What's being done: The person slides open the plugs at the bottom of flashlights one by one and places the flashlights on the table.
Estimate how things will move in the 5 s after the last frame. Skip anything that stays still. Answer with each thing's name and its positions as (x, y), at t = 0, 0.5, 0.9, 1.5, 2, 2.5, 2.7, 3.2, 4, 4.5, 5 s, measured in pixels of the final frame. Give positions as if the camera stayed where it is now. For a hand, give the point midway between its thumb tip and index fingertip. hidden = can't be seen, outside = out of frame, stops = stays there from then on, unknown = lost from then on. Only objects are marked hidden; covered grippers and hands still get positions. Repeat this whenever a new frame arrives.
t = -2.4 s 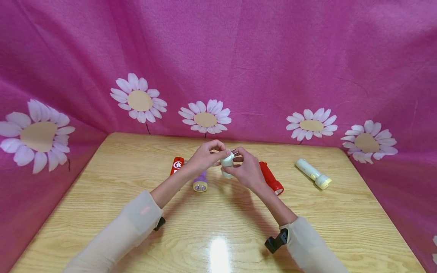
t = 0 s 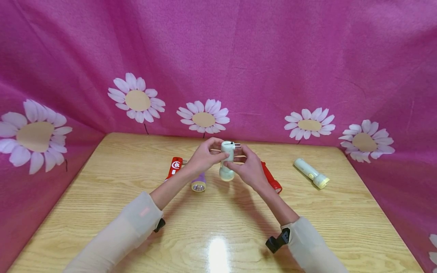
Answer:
pale green flashlight: (227, 161) (228, 161) (227, 164) (225, 167) (225, 167) (223, 170) (223, 171) stops
left hand: (229, 149) (229, 151) (228, 152) (227, 154) (226, 157) (225, 159) (225, 160) (224, 162) (224, 166) stops
right hand: (230, 156) (231, 157) (230, 157) (228, 159) (229, 160) (227, 164) stops

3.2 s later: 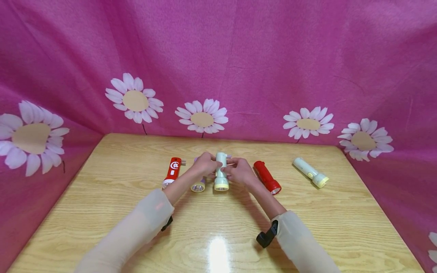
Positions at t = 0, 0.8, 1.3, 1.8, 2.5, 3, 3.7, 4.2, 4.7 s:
right hand: (225, 165) (225, 166) (224, 166) (225, 166) (225, 166) (225, 166) (225, 167) (232, 163) (242, 158)

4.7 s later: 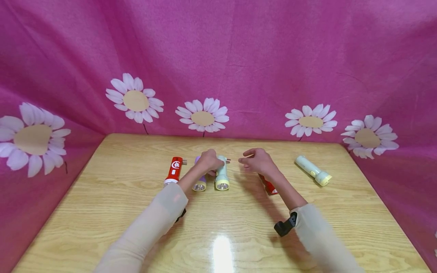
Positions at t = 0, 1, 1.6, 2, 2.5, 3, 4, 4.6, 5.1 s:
plain red flashlight: (268, 183) (268, 183) (268, 183) (269, 177) (269, 176) (269, 177) (268, 172) (264, 170) (259, 167)
left hand: (222, 163) (222, 164) (221, 163) (222, 162) (222, 162) (222, 162) (220, 160) (220, 153) (225, 151)
right hand: (243, 157) (264, 156) (267, 160) (266, 164) (265, 169) (264, 169) (264, 165) (260, 161) (256, 158)

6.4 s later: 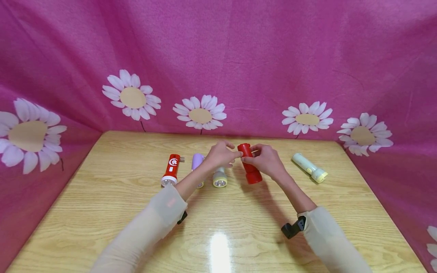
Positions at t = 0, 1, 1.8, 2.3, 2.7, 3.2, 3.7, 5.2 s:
plain red flashlight: (249, 164) (245, 163) (244, 161) (243, 160) (242, 160) stops
left hand: (240, 150) (243, 148) (243, 146) (243, 145) stops

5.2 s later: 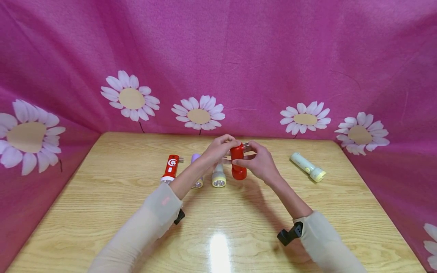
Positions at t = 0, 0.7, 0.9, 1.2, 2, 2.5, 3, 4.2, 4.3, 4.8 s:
plain red flashlight: (238, 160) (239, 160) (240, 160) (241, 160) (244, 161) (247, 162) (247, 163) (246, 166) stops
left hand: (241, 143) (242, 143) (243, 146) (244, 148) (247, 148) (247, 151) (248, 153) (246, 155) stops
right hand: (239, 154) (241, 153) (242, 153) (244, 153) (247, 153) (250, 155) (251, 156) (248, 158) stops

